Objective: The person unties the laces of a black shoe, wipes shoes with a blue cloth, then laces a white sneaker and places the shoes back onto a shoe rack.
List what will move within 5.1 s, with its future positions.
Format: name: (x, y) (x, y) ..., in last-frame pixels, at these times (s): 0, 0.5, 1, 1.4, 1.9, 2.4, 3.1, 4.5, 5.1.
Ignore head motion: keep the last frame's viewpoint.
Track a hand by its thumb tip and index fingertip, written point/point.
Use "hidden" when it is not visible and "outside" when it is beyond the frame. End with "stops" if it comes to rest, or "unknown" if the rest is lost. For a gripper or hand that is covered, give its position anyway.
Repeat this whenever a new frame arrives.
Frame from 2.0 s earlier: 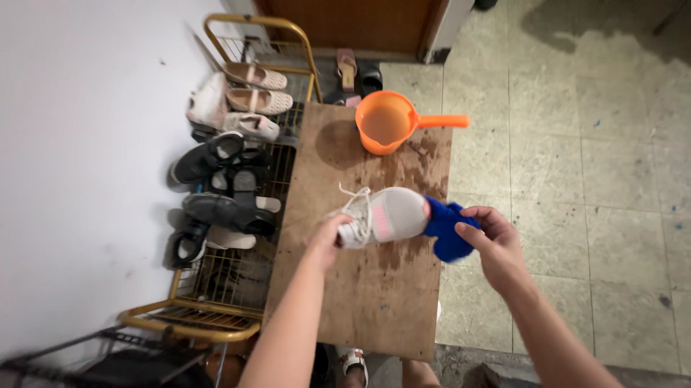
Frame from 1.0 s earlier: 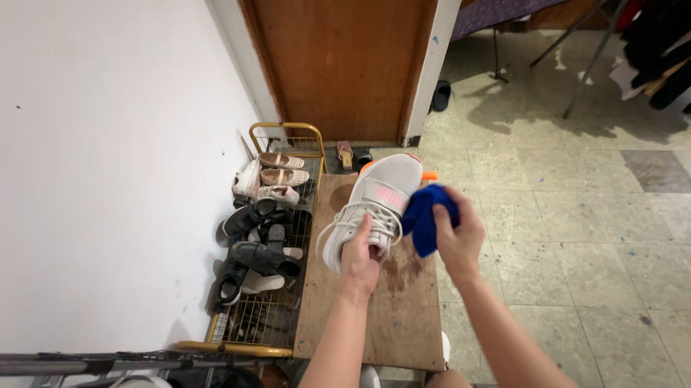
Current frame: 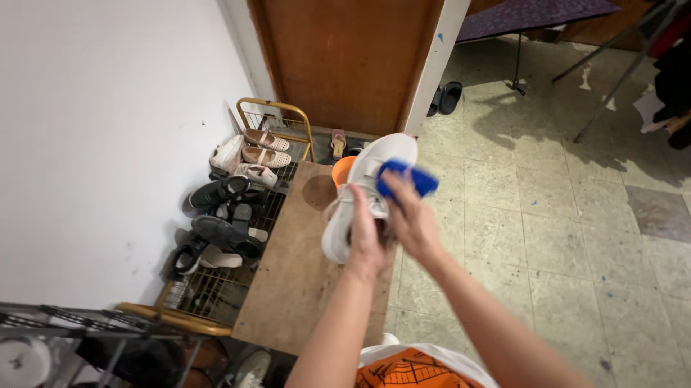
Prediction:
white sneaker with pink accents: (365, 194) (375, 194) (339, 176) (294, 172) (292, 150) (308, 151) (308, 153) (292, 137) (331, 148)
blue cloth: (406, 180) (407, 162) (390, 139) (348, 132) (327, 142) (352, 119) (353, 96) (323, 223) (389, 95)
left hand: (359, 183)/(388, 181) (365, 191)/(396, 181) (367, 173)/(377, 182) (327, 187)/(337, 164) (260, 155)/(308, 151) (276, 136)/(312, 132) (262, 134)/(314, 136) (239, 126)/(293, 122) (299, 139)/(349, 138)
right hand: (390, 202)/(387, 175) (403, 178)/(398, 159) (379, 141)/(380, 119) (341, 128)/(337, 111) (323, 126)/(358, 113) (374, 88)/(402, 71) (366, 79)/(380, 59) (332, 183)/(346, 190) (366, 105)/(382, 83)

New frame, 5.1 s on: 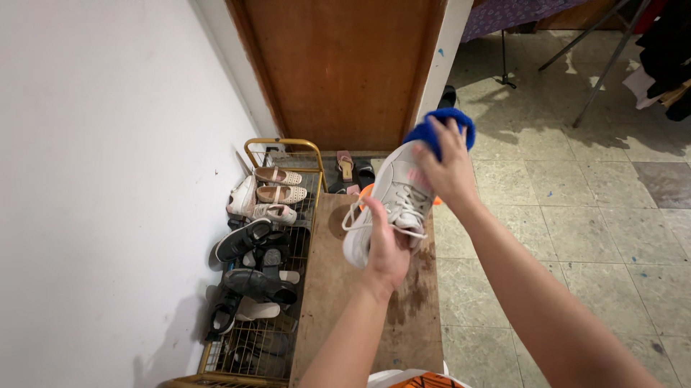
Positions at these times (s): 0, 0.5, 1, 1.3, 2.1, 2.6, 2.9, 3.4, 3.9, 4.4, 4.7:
white sneaker with pink accents: (394, 197) (378, 190) (372, 193) (365, 214) (355, 240) (349, 208) (374, 239) (366, 211) (378, 209) (379, 208) (377, 178)
blue cloth: (443, 131) (422, 153) (402, 203) (403, 184) (395, 180) (356, 235) (417, 186) (419, 196) (425, 170) (416, 151) (420, 173)
left hand: (361, 194)/(408, 183) (362, 193)/(412, 188) (316, 208)/(368, 184) (318, 212)/(368, 196) (312, 222)/(361, 218) (300, 221)/(349, 213) (333, 220)/(384, 209) (362, 198)/(398, 202) (444, 212)/(430, 181) (430, 226)/(414, 187) (318, 201)/(367, 176)
right hand: (420, 145)/(431, 119) (402, 179)/(405, 163) (401, 214)/(389, 217) (381, 188)/(396, 173) (377, 189)/(394, 175) (348, 278)/(356, 259) (390, 192)/(398, 177) (406, 226)/(409, 207) (429, 174)/(429, 159) (429, 145)/(423, 147) (414, 186)/(405, 180)

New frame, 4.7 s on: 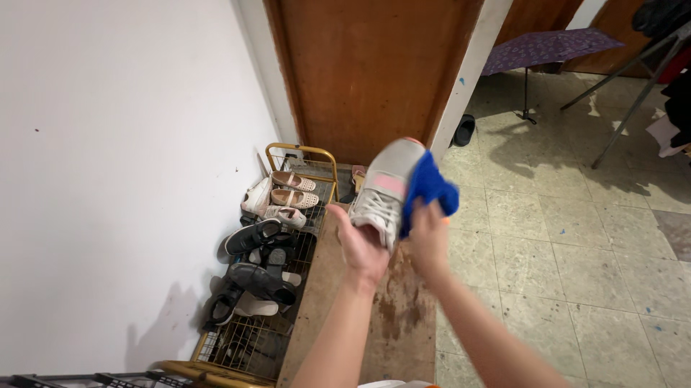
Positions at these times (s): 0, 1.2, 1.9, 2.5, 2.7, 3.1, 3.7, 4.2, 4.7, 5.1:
white sneaker with pink accents: (385, 192) (332, 193) (323, 189) (389, 203) (375, 208) (391, 228) (392, 230) (397, 238) (386, 246) (367, 238)
blue cloth: (429, 192) (363, 248) (351, 210) (382, 280) (413, 260) (436, 232) (431, 224) (462, 244) (398, 217) (366, 203)
left hand: (327, 207)/(377, 189) (276, 206)/(322, 196) (287, 200)/(323, 187) (359, 188)/(389, 193) (414, 234)/(393, 218) (384, 204)/(391, 225) (400, 207)/(398, 213) (389, 206)/(380, 215) (370, 203)/(379, 218) (351, 201)/(366, 222)
right hand: (421, 204)/(413, 198) (352, 271)/(355, 261) (348, 241)/(346, 226) (406, 242)/(395, 238) (426, 226)/(409, 232) (422, 254)/(417, 245) (424, 244)/(422, 239) (448, 220)/(457, 211) (402, 220)/(400, 217) (374, 201)/(378, 192)

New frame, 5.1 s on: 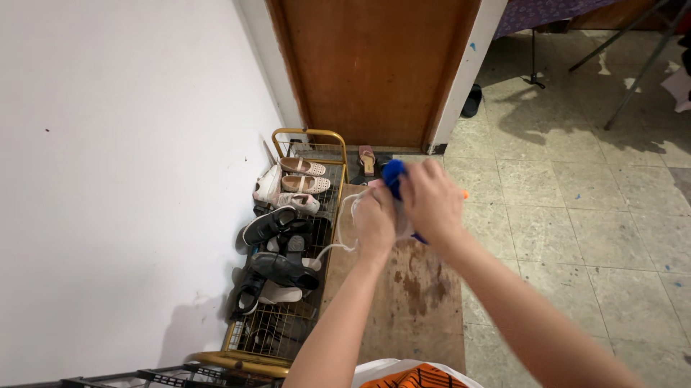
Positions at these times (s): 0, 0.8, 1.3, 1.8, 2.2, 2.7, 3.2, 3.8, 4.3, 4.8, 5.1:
white sneaker with pink accents: (397, 216) (371, 190) (373, 196) (401, 222) (381, 187) (387, 200) (401, 193) (394, 211) (387, 208) (410, 233) (397, 250)
blue cloth: (395, 181) (396, 240) (396, 232) (385, 161) (421, 255) (409, 195) (434, 195) (412, 258) (409, 232) (397, 199) (402, 192)
left hand: (379, 180)/(394, 200) (342, 167)/(359, 174) (335, 164)/(353, 160) (357, 167)/(377, 167) (334, 160)/(353, 155) (382, 169)/(393, 191) (423, 232)/(411, 229) (384, 208)/(377, 221) (377, 205)/(373, 222) (384, 215)/(395, 233) (374, 245)/(386, 255)
right hand: (404, 178)/(406, 168) (418, 201)/(422, 193) (406, 228)/(398, 208) (386, 182)/(397, 153) (417, 257)/(424, 247) (408, 195)/(416, 181) (432, 152)/(433, 154) (407, 223)/(413, 218) (401, 209)/(410, 205) (412, 223)/(405, 198) (409, 210)/(404, 197)

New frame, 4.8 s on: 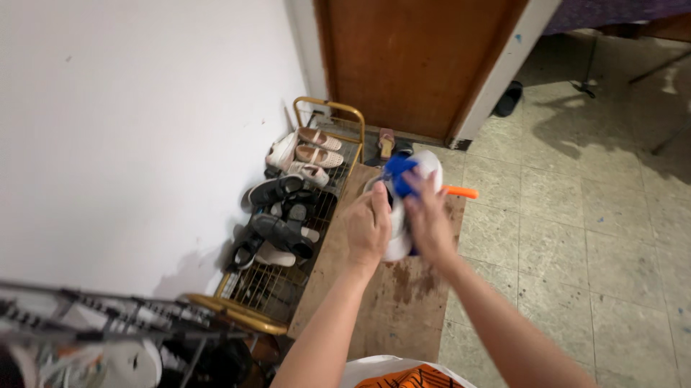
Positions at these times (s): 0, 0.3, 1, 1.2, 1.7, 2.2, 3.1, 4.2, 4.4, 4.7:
white sneaker with pink accents: (402, 210) (385, 224) (324, 305) (306, 337) (262, 373) outside outside (326, 292) (328, 253) (334, 210)
blue cloth: (401, 178) (408, 173) (304, 269) (295, 299) (246, 353) outside (184, 385) (364, 244) (373, 225) (373, 218)
left hand: (379, 186)/(388, 208) (362, 213)/(374, 227) (290, 308)/(311, 311) (270, 339)/(292, 340) (208, 382)/(239, 373) outside outside (384, 302)/(373, 318) (387, 272)/(376, 277) (355, 237)/(355, 238)
right hand: (410, 204)/(409, 178) (411, 192)/(410, 179) (337, 287)/(322, 266) (316, 301)/(299, 286) (278, 375)/(259, 358) outside outside/(192, 380) (358, 265)/(348, 248) (364, 243)/(357, 223) (353, 235)/(358, 209)

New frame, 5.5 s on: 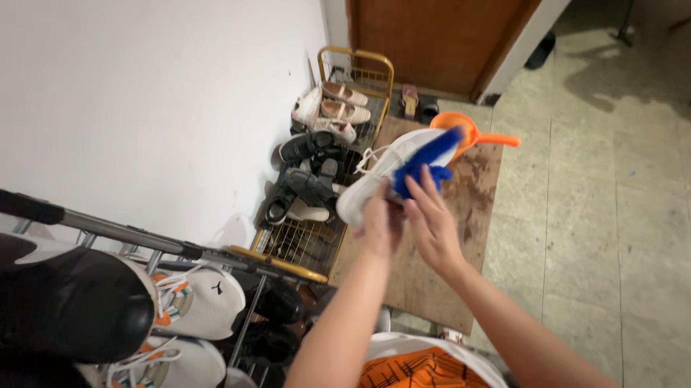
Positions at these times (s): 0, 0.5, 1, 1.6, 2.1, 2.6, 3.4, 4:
white sneaker with pink accents: (387, 175) (388, 220) (433, 235) (454, 266) (403, 277) (406, 244) (399, 181) (403, 173)
blue cloth: (425, 164) (428, 170) (486, 209) (489, 223) (428, 266) (444, 187) (434, 157) (445, 142)
left hand: (385, 176)/(401, 174) (394, 215)/(405, 215) (396, 239)/(428, 226) (422, 266)/(448, 249) (365, 279)/(399, 258) (380, 244)/(410, 223) (417, 174)/(437, 167) (423, 172)/(434, 166)
right hand: (417, 204)/(422, 180) (422, 197)/(422, 179) (485, 167)/(485, 153) (488, 202)/(486, 182) (428, 261)/(423, 242) (445, 196)/(440, 189) (434, 182)/(423, 170) (445, 159)/(437, 144)

